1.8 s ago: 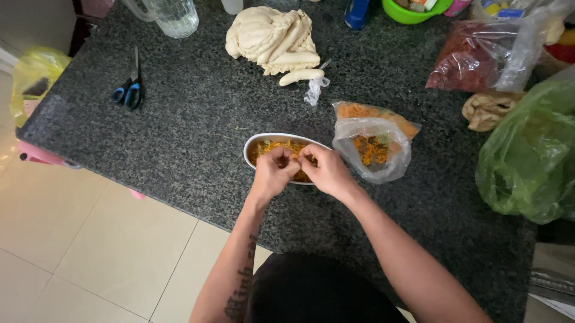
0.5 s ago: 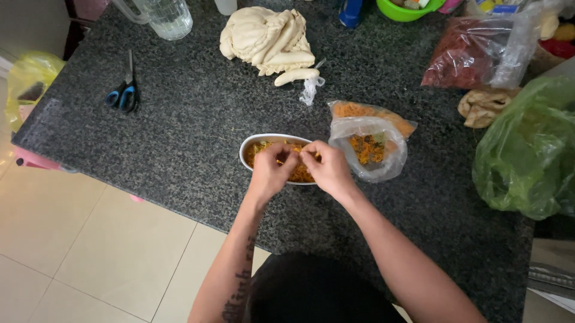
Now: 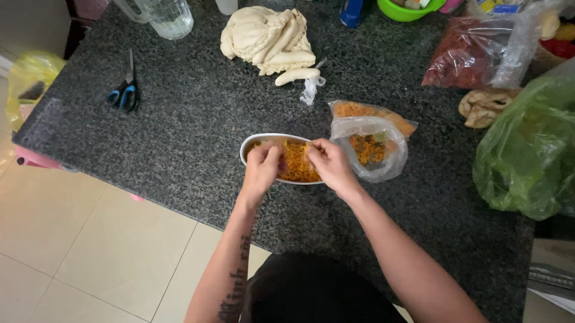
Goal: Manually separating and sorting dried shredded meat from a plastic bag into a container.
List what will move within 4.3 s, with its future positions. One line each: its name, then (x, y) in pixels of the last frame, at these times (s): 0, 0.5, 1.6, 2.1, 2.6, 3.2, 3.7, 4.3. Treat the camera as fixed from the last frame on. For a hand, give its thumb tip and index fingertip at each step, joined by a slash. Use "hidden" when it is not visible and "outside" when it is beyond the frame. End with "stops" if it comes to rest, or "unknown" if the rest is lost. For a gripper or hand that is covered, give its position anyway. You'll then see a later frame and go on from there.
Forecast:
clump of orange shredded meat: (308, 150) (304, 147) (305, 149) (299, 151) (296, 155) (307, 150) (305, 154) (299, 155)
left hand: (280, 151)/(286, 163) (292, 159)/(294, 160) (286, 154)/(285, 157) (296, 156)/(293, 153) (294, 159)/(290, 160) (274, 153)/(278, 153) (290, 164)/(286, 156) (289, 159)/(289, 157)
right hand: (308, 148)/(304, 149) (307, 150)/(304, 142) (309, 148)/(307, 144) (300, 153)/(299, 151) (296, 158)/(296, 151) (308, 151)/(308, 148) (307, 155)/(307, 150) (303, 155)/(301, 149)

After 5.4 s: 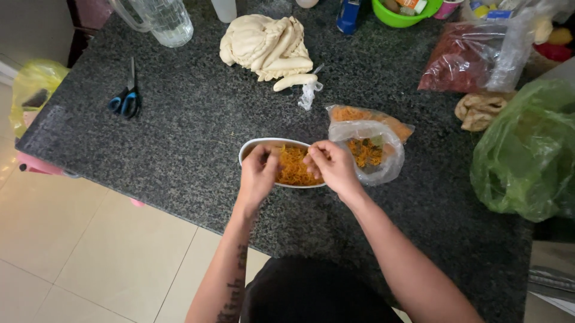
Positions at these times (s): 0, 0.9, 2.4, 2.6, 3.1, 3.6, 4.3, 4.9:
clump of orange shredded meat: (309, 153) (307, 161) (296, 156) (297, 157) (304, 155) (300, 159) (306, 158) (298, 154)
left hand: (275, 155)/(280, 160) (310, 174)/(305, 156) (288, 156)/(289, 157) (296, 161)/(294, 158) (287, 154)/(286, 160) (284, 155)/(284, 156) (305, 164)/(302, 158) (294, 157)/(295, 160)
right hand: (312, 150)/(309, 150) (310, 154)/(300, 140) (299, 159)/(297, 162) (298, 160)/(297, 161) (306, 154)/(304, 159) (302, 158)/(298, 166) (306, 145)/(297, 139) (298, 165)/(300, 154)

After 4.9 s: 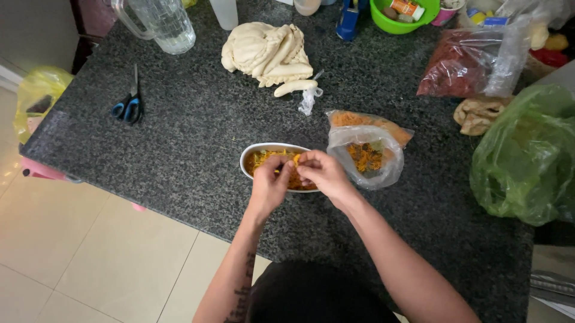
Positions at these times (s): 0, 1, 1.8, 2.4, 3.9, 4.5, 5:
left hand: (292, 163)/(293, 166) (280, 162)/(276, 161) (290, 167)/(285, 171) (276, 160)/(278, 170) (286, 170)/(286, 174) (296, 172)/(292, 173) (297, 173)/(293, 173)
right hand: (297, 170)/(299, 160) (305, 164)/(306, 160) (293, 168)/(293, 165) (309, 160)/(308, 159) (304, 164)/(304, 164) (299, 171)/(302, 170) (299, 169)/(301, 169)

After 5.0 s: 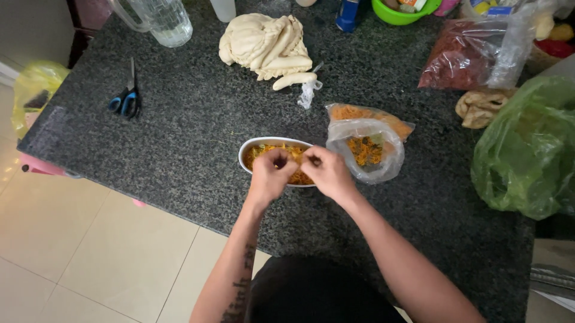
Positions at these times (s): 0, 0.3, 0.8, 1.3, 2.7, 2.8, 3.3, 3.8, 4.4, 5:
clump of orange shredded meat: (300, 161) (303, 158) (302, 158) (298, 158) (319, 150) (318, 150) (297, 154) (302, 154) (298, 158) (295, 162)
left hand: (297, 165)/(293, 165) (290, 163)/(290, 163) (296, 164)/(294, 164) (298, 164)/(294, 166) (279, 150)/(280, 158) (278, 151)/(279, 158) (276, 150)/(281, 155) (277, 157)/(275, 152) (291, 163)/(290, 158) (293, 165)/(291, 166)
right hand: (299, 161)/(301, 161) (306, 155)/(304, 155) (300, 159)/(302, 160) (301, 164)/(301, 159) (319, 152)/(316, 154) (318, 152)/(317, 155) (301, 155)/(300, 154) (304, 157)/(304, 156) (305, 157)/(302, 157) (295, 165)/(296, 159)

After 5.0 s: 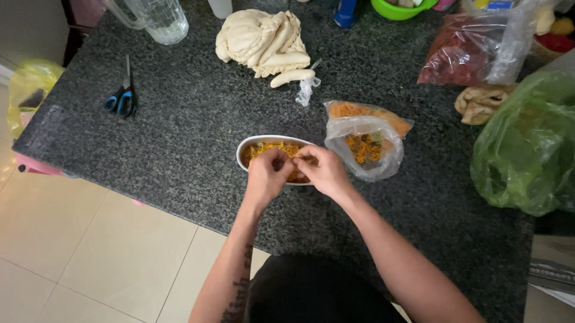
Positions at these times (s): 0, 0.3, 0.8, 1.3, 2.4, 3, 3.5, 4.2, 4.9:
clump of orange shredded meat: (294, 161) (293, 160) (306, 157) (298, 161) (299, 156) (298, 155) (296, 157) (292, 158) (309, 151)
left hand: (292, 164)/(289, 164) (293, 167)/(290, 166) (277, 158)/(281, 167) (298, 166)/(294, 165) (296, 161)/(294, 161) (294, 160)/(293, 158) (294, 162)/(292, 160) (291, 160)/(289, 162) (273, 156)/(278, 159)
right hand: (294, 163)/(294, 157) (294, 163)/(295, 160) (307, 158)/(305, 156) (299, 157)/(301, 155) (300, 157)/(301, 156) (302, 154)/(299, 155) (296, 156)/(296, 154) (295, 160)/(295, 154) (308, 150)/(307, 150)

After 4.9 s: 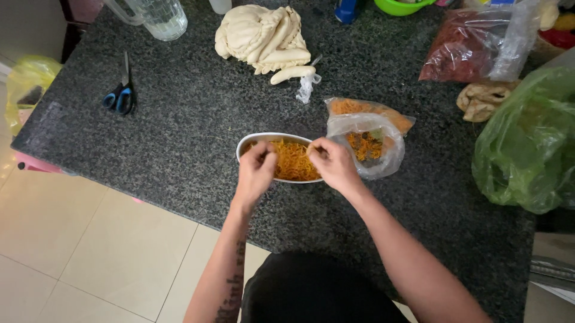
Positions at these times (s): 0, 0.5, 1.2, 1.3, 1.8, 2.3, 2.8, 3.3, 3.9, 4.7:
clump of orange shredded meat: hidden hidden (373, 140) (373, 140) (372, 140) (370, 139) (309, 147) (301, 157) (304, 153) (297, 149)
left hand: (273, 156)/(279, 159) (266, 163)/(267, 156) (281, 160)/(279, 156) (277, 164)/(281, 147) (283, 156)/(286, 143) (298, 155)/(297, 140) (303, 155)/(304, 146) (293, 159)/(294, 149) (282, 155)/(284, 148) (292, 158)/(290, 155)
right hand: (309, 150)/(308, 150) (312, 162)/(308, 157) (340, 156)/(336, 149) (367, 153)/(362, 147) (358, 145)/(351, 143) (358, 153)/(359, 145) (308, 153)/(304, 141) (304, 140)/(303, 142) (306, 150)/(305, 147) (298, 152)/(297, 150)

